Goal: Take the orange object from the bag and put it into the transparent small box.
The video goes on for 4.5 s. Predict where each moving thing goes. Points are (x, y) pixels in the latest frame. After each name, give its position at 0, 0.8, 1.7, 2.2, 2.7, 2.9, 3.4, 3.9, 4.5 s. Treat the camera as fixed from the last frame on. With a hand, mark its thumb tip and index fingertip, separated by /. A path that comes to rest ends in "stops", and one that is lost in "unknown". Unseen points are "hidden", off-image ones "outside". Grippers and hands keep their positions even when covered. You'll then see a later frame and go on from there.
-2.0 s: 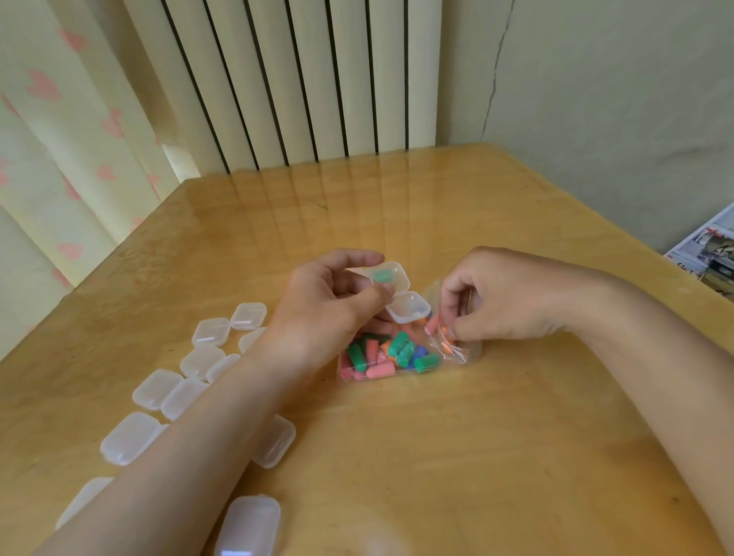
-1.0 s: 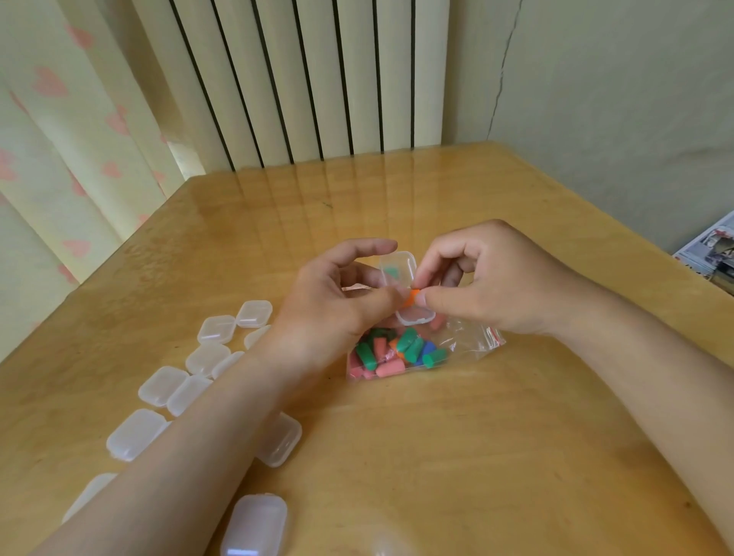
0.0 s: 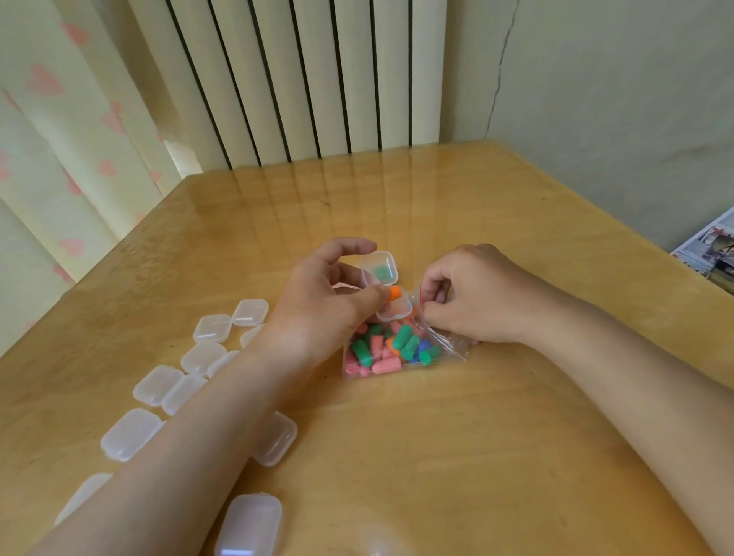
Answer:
small clear plastic box: (387, 287) (386, 286) (384, 284) (387, 275) (388, 280) (384, 279) (385, 272) (389, 261) (400, 270)
orange foam earplug: (395, 292) (393, 293) (392, 291) (391, 286) (393, 289) (392, 286) (390, 278) (391, 270) (400, 268)
orange foam earplug: hidden (424, 293) (460, 195) (405, 279) (407, 291) (395, 290) (390, 290) (392, 275) (401, 273)
left hand: (390, 292)/(381, 248) (387, 293)/(378, 252) (389, 288)/(378, 247) (386, 284)/(376, 240) (389, 284)/(381, 241) (384, 286)/(380, 243) (382, 277)/(374, 235) (385, 270)/(389, 235) (393, 276)/(396, 260)
right hand: (426, 305)/(425, 315) (437, 288)/(443, 288) (476, 198)/(477, 191) (423, 275)/(411, 274) (417, 279)/(394, 282) (405, 293)/(381, 278) (412, 267)/(390, 250) (398, 273)/(393, 206) (397, 273)/(393, 266)

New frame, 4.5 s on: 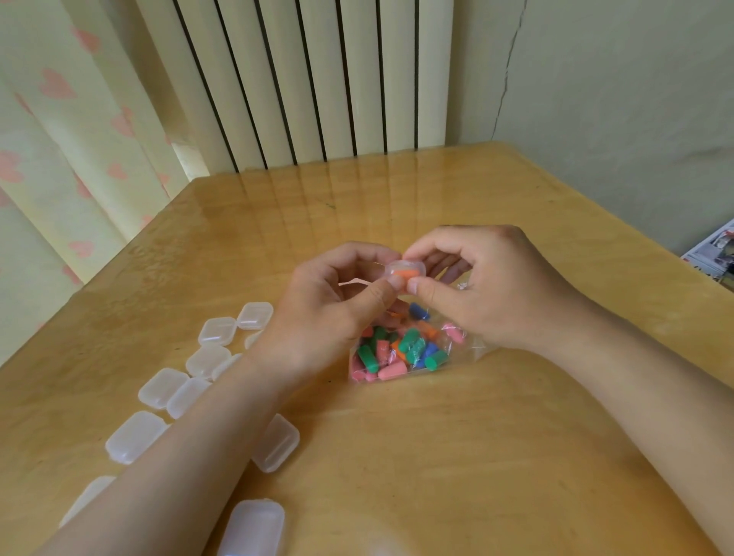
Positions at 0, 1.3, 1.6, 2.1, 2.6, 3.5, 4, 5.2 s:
small clear plastic box: (255, 315) (255, 315) (255, 315) hidden hidden (386, 276) (388, 269) (393, 289)
orange foam earplug: (405, 273) (420, 271) stops
left hand: (398, 281)/(401, 264) (382, 312)/(398, 312) (371, 308)/(385, 302) (311, 334)/(322, 289) (304, 314)/(288, 274) (401, 290)/(386, 269) (386, 277)/(385, 260) (386, 286)/(388, 256)
right hand: (402, 278)/(398, 271) (425, 279)/(424, 265) (424, 278)/(421, 266) (429, 273)/(419, 264) (429, 273)/(419, 264) (401, 283)/(381, 249) (393, 277)/(382, 252) (442, 283)/(471, 315)

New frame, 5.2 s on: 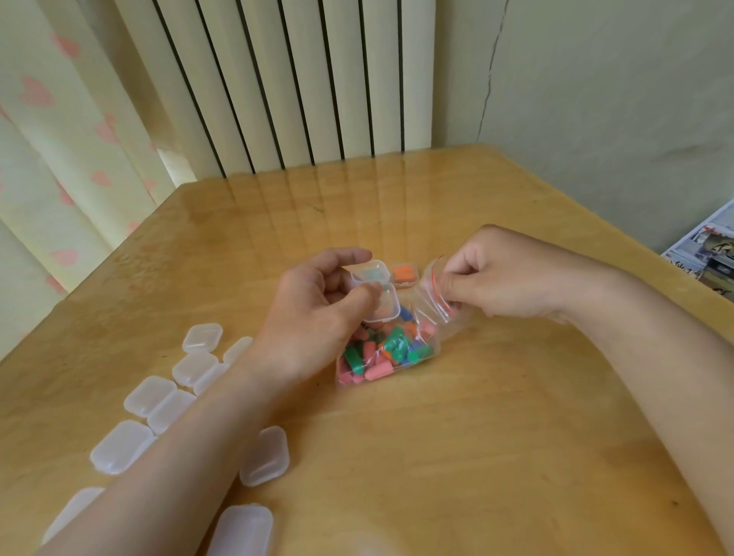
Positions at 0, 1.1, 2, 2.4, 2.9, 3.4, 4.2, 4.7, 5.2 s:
small clear plastic box: (376, 291) (384, 299) (355, 269) (359, 277) (360, 280) (359, 279) (359, 267) (352, 257) (353, 259)
clear zip bag of colorful earplugs: (401, 336) (397, 349) (393, 340) (386, 347) stops
pink foam earplug: hidden (390, 288) (359, 280) (367, 284) (369, 287) (366, 287) (373, 268) (367, 261) (365, 269)
pink foam earplug: hidden hidden hidden hidden hidden (428, 263) (381, 282) (380, 277) (375, 283)
left hand: (372, 288)/(373, 258) (388, 294)/(381, 256) (368, 282)/(348, 229) (370, 282)/(353, 238) (372, 285)/(355, 240) (375, 287)/(356, 241) (381, 280)/(350, 240) (384, 275)/(336, 229) (374, 281)/(344, 226)
right hand: (427, 283)/(455, 315) (387, 294)/(372, 270) (414, 312)/(443, 316) (420, 329)/(417, 337) (399, 346)/(389, 342) (425, 263)/(415, 258) (380, 268)/(379, 266) (382, 265)/(385, 266) (376, 274)/(374, 274)

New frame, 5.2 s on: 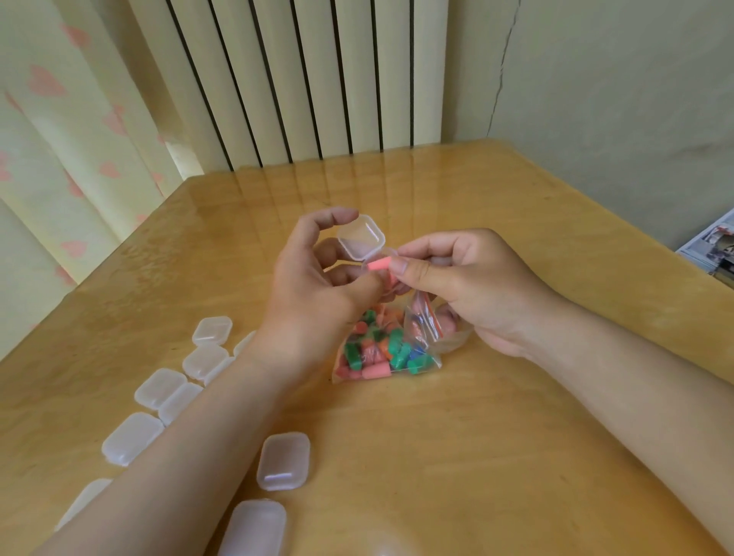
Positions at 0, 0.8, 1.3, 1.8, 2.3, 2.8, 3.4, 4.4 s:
small clear plastic box: (370, 252) (383, 257) (391, 266) (391, 261) (400, 284) (399, 278) (447, 264) (447, 265)
pink foam earplug: (380, 264) (390, 269) (399, 275) (394, 259) (402, 283) (427, 271) (448, 260) (445, 262)
pink foam earplug: (390, 277) (396, 281) (400, 283) (394, 271) (402, 296) (428, 279) (449, 266) (446, 269)
left hand: (389, 276)/(359, 220) (404, 283)/(380, 225) (395, 283)/(390, 257) (377, 255)/(389, 254) (388, 265)/(393, 280) (402, 293)/(392, 271) (399, 314)/(403, 295) (399, 305)/(399, 290)
right hand: (391, 269)/(388, 269) (393, 266)/(400, 283) (408, 253)/(390, 258) (412, 249)/(401, 266) (402, 269)/(405, 279) (403, 279)/(412, 275) (435, 265)/(445, 250) (464, 241)/(448, 238)

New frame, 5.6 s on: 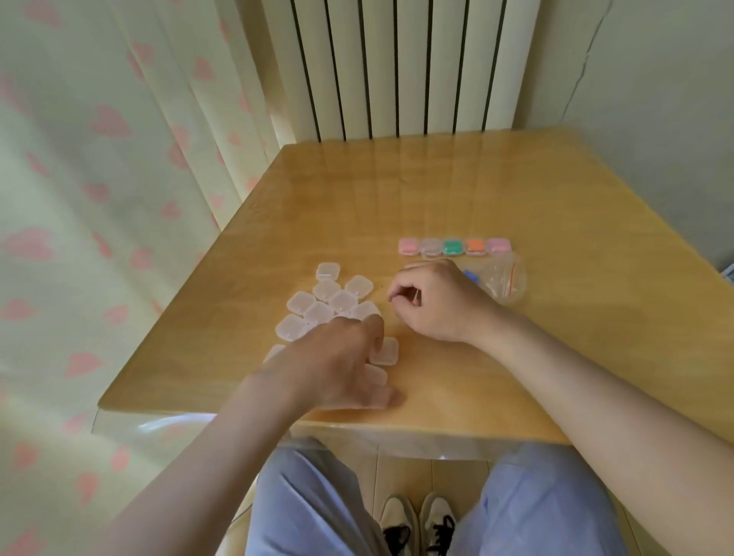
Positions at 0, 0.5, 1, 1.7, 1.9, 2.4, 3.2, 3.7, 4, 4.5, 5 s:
small clear plastic box: (372, 379) (420, 282) (461, 245) (456, 257) (457, 263) (440, 255) (439, 259) (443, 262) stops
clear zip bag of colorful earplugs: (493, 281) (493, 281) (493, 281) (493, 281) (493, 281) (493, 281) (472, 276) (470, 285) (467, 290) (465, 295) (473, 282)
blue foam earplug: hidden hidden hidden hidden hidden (467, 271) (467, 271) (467, 271) (467, 271) (468, 271) (502, 250)
left hand: (399, 396)/(377, 349) (435, 295)/(430, 265) (467, 255)/(464, 236) (457, 264)/(459, 249) (446, 248)/(454, 235) (425, 252)/(429, 225) (425, 258)/(429, 232) (429, 260)/(436, 234) stops
right hand: (399, 297)/(391, 306) (436, 269)/(422, 267) (464, 246)/(461, 232) (465, 271)/(457, 242) (466, 276)/(453, 245) (505, 249)/(503, 239) (493, 285)/(479, 287) (481, 288)/(474, 286) (482, 286)/(465, 272) (479, 286)/(469, 274) (513, 261)/(514, 266)

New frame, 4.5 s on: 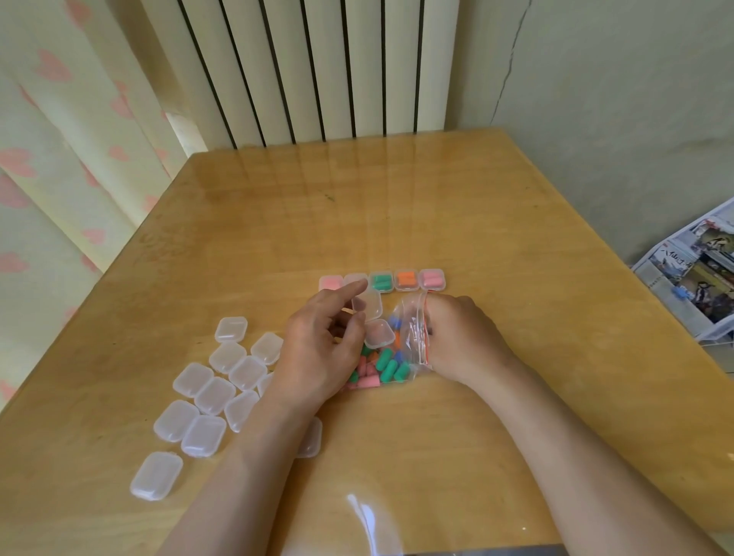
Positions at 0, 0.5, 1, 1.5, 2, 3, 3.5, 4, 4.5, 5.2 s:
blue foam earplug: (396, 322) (427, 308) (448, 260) (378, 322) stops
blue foam earplug: (399, 358) (399, 358) (399, 358) (399, 358) (399, 358) hidden hidden hidden (412, 330) (416, 300)
left hand: (356, 316)/(368, 282) (353, 313)/(363, 280) (357, 308)/(365, 279) (356, 308)/(368, 277) (371, 321)/(372, 277) (361, 320)/(362, 281) (364, 321)/(365, 281) stops
right hand: (413, 332)/(401, 316) (444, 311)/(447, 315) (460, 272)/(468, 268) (394, 321)/(388, 322) (389, 319)/(385, 320) (416, 341)/(420, 357) (412, 350)/(410, 357) (411, 338)/(413, 344) (420, 329)/(418, 325) (418, 299)/(403, 290)

